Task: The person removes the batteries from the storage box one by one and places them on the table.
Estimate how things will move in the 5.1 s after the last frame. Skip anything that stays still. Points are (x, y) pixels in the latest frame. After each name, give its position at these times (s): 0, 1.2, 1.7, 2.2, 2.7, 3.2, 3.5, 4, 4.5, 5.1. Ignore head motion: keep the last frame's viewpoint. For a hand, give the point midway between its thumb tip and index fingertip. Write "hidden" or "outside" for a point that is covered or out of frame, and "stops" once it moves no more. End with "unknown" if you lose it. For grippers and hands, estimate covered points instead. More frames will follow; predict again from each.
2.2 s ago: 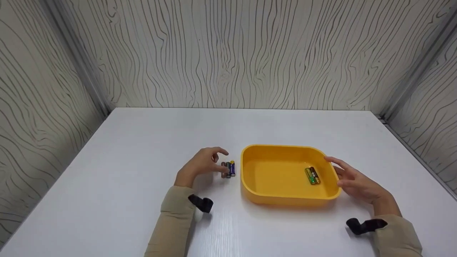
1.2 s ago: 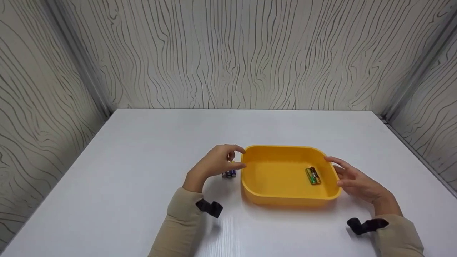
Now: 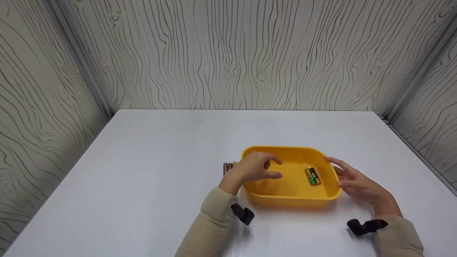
green and gold battery: (310, 177) (310, 177) (310, 177) (312, 177) (313, 177) (315, 172) (315, 167) (316, 163) (310, 158) (302, 158)
left hand: (286, 177) (315, 179) (318, 181) (318, 186) (316, 184) (320, 181) (320, 177) (321, 171) (316, 166) (308, 165)

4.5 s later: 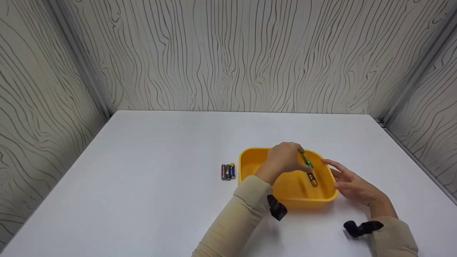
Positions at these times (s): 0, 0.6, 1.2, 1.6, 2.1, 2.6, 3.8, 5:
green and gold battery: (307, 160) (299, 159) (281, 161) (268, 158) (262, 158) (251, 157) (224, 164) (219, 171)
left hand: (312, 168) (305, 167) (287, 168) (275, 166) (268, 165) (258, 164) (231, 172) (226, 178)

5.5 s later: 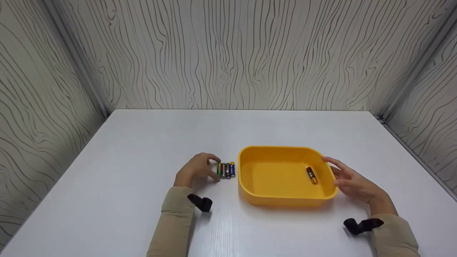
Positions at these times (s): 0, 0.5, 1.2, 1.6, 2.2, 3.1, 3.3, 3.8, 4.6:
left hand: (226, 176) (228, 173) (241, 163) (252, 166) (274, 180) (308, 180) (312, 180) (320, 183) (316, 186)

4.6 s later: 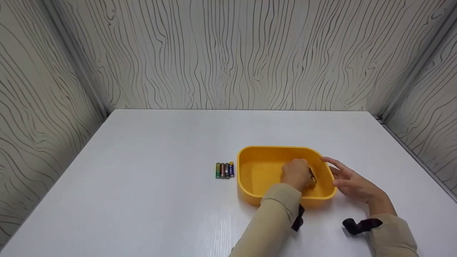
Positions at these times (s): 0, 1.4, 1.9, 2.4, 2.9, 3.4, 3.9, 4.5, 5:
black and copper battery: (312, 176) (311, 171) (305, 164) (298, 155) (288, 155) (265, 161) (251, 164) (232, 163) (219, 163)
left hand: (315, 186) (315, 179) (310, 174) (303, 163) (293, 163) (271, 169) (257, 172) (239, 172) (225, 171)

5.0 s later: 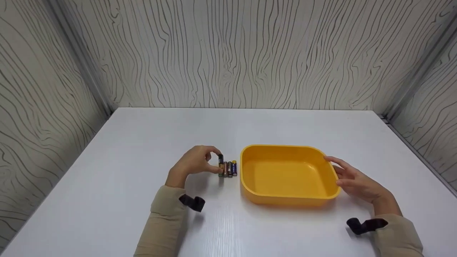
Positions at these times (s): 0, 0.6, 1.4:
left hand: (228, 170) (222, 175) (222, 177)

